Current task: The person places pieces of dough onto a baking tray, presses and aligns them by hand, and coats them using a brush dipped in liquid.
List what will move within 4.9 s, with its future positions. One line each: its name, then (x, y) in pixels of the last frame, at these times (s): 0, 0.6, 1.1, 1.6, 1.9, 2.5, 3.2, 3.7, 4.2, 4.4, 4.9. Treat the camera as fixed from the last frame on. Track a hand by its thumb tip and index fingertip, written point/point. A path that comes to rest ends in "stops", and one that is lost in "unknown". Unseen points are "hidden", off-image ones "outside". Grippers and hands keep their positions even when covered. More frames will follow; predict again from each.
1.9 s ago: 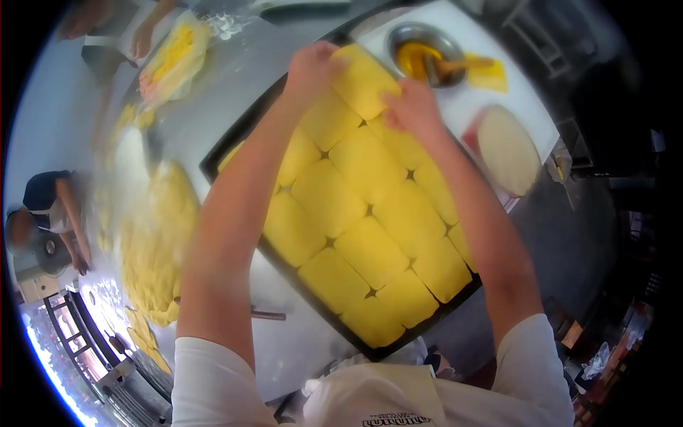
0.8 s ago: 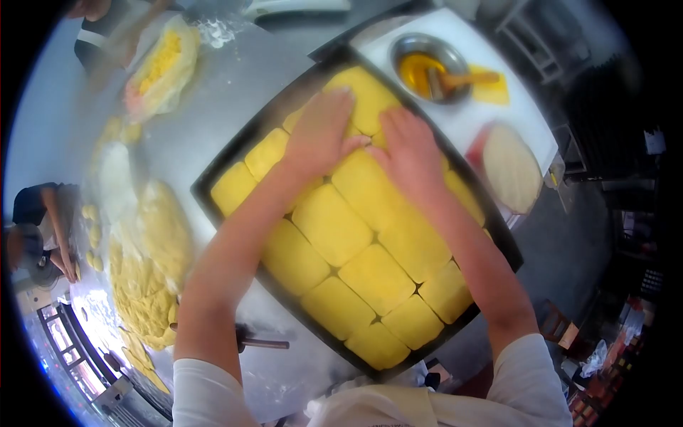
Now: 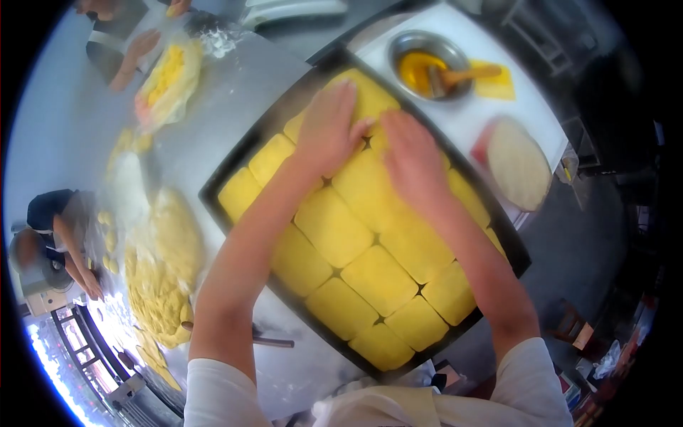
left hand: (366, 124)/(353, 86) (361, 126)/(361, 93) (355, 142)/(341, 103) (382, 164)/(369, 118) (390, 148)/(379, 110) (408, 138)/(398, 101) (386, 259)/(375, 222) (392, 325)/(379, 298) (461, 200)/(447, 160) (466, 194)/(450, 156) (474, 192)/(453, 161)
right hand: (380, 152)/(387, 117) (317, 103)/(340, 79) (418, 231)/(418, 209) (394, 305)/(388, 292) (390, 310)/(385, 296) (404, 313)/(399, 302) (394, 374)/(392, 363) (364, 402)/(360, 393) (485, 336)/(480, 327) (511, 315)/(505, 306) (505, 303)/(500, 296)

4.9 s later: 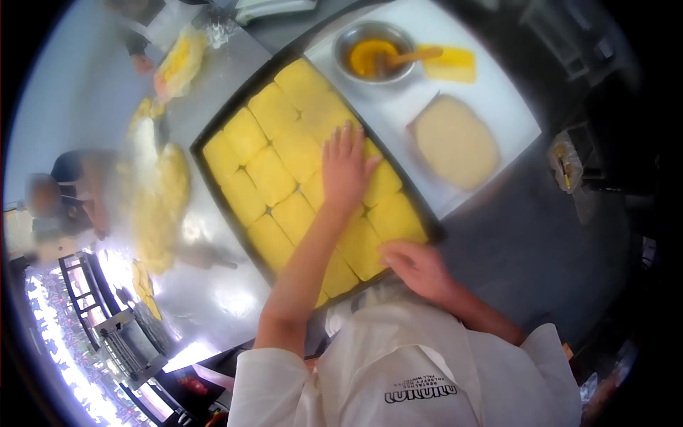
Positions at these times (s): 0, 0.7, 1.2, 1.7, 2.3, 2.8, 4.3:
left hand: (378, 156)/(359, 128) (333, 237)/(317, 211) (386, 189)/(355, 161) (382, 169)/(349, 148) (340, 228)/(312, 211) (284, 244)/(259, 229) (274, 272)/(247, 258)
right hand: (387, 259)/(382, 250) (376, 253)/(372, 244) (424, 231)/(418, 223) (445, 235)/(437, 227) (372, 201)/(364, 175) (313, 198)/(299, 170) (282, 225)/(265, 201)

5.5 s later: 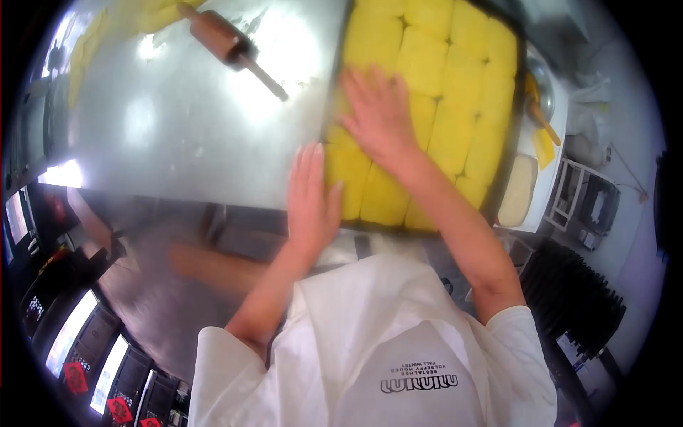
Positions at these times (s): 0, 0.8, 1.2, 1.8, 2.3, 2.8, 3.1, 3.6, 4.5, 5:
left hand: (334, 181)/(320, 147) (324, 182)/(311, 154) (327, 182)/(313, 154) (383, 174)/(374, 133) (402, 141)/(387, 96) (430, 158)/(425, 113) (447, 159)/(440, 112) (443, 152)/(444, 113) (444, 170)/(438, 129) (415, 170)/(417, 135)
right hand: (340, 113)/(346, 76) (347, 160)/(340, 129) (373, 176)/(373, 140) (440, 178)/(446, 161) (443, 213)/(448, 199) (455, 222)/(460, 208) (463, 221)/(468, 209) (475, 225)/(479, 213) (478, 231)/(479, 218) (466, 232)/(465, 217)

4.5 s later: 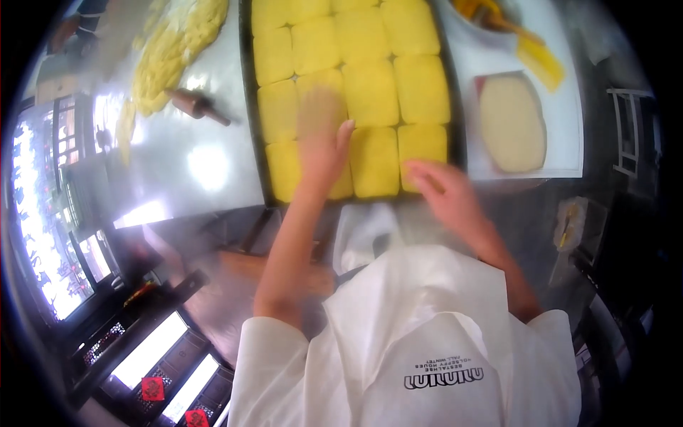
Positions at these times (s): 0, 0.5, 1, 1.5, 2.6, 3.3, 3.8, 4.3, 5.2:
left hand: (358, 127)/(328, 93) (313, 138)/(292, 110) (297, 186)/(293, 166) (291, 184)/(289, 174) (295, 192)/(293, 182) (326, 197)/(306, 152) (314, 176)/(318, 171) (329, 182)/(335, 170) (364, 220)/(387, 189)
right hand: (416, 178)/(412, 162) (400, 183)/(398, 167) (326, 100)/(326, 101) (309, 98)/(317, 110) (299, 113)/(305, 116) (326, 136)/(329, 137) (420, 164)/(414, 159) (442, 180)/(436, 173) (453, 207)/(450, 198)

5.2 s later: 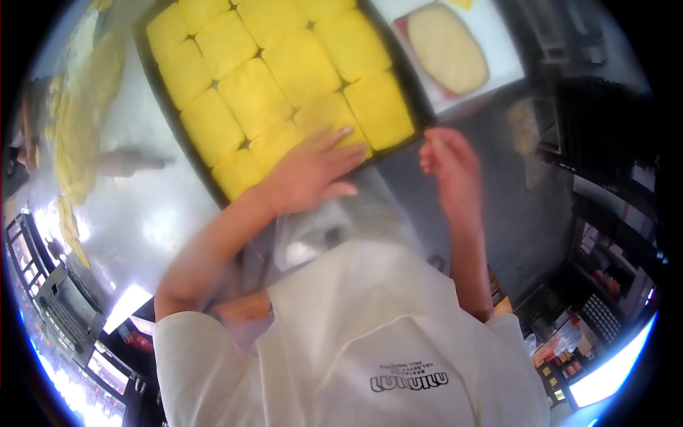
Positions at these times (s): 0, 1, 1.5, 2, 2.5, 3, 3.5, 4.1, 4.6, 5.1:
flat yellow dough piece: (380, 110) (380, 110) (380, 110) (380, 110) (380, 110) (380, 110) (380, 110) (380, 110) (388, 106) (404, 116)
left hand: (354, 194)/(361, 154) (404, 171)/(406, 123) (407, 163)/(414, 123) (408, 152)/(402, 106) (407, 168)/(400, 116) (342, 117)/(341, 91) (348, 100)/(349, 84) (363, 95)/(349, 85) (380, 94)/(364, 87) (405, 112)/(397, 102)
right hand: (437, 140)/(429, 133) (455, 144)/(447, 137) (455, 137)/(448, 131) (452, 137)/(445, 130) (422, 124)/(421, 104) (432, 117)/(431, 100) (424, 79)/(420, 63) (419, 55)/(410, 42) (414, 50)/(404, 39) (424, 64)/(409, 54)

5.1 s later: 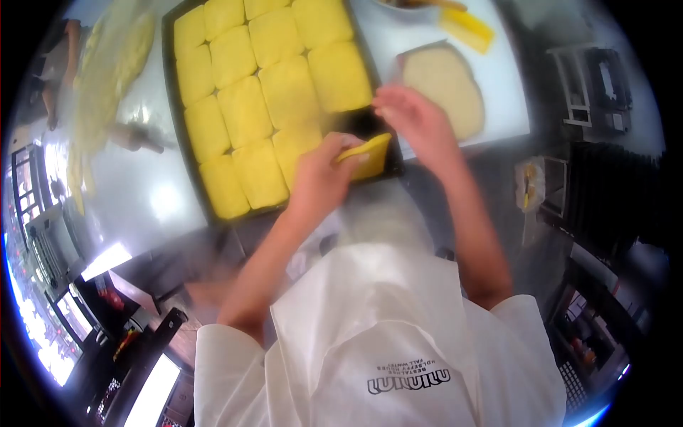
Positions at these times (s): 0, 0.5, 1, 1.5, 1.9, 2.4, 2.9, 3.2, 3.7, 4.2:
flat yellow dough piece: (365, 156) (353, 140) (359, 145) (355, 144) stops
left hand: (359, 154)/(354, 143) (337, 116)/(333, 106) (350, 124)/(344, 109) (336, 131)/(336, 107) (344, 173)/(347, 135) (327, 181)/(333, 146) (329, 213)/(343, 173) (328, 210)/(342, 170) (309, 204)/(315, 164) (287, 226)/(285, 194)
right hand: (386, 109)/(378, 97) (363, 150)/(370, 141) (374, 154)/(385, 152) (369, 155)/(371, 144) (356, 121)/(357, 112) (360, 113)/(359, 105) (354, 145)/(358, 148) (355, 149)/(360, 150) (345, 134)/(352, 147) (331, 136)/(338, 143)

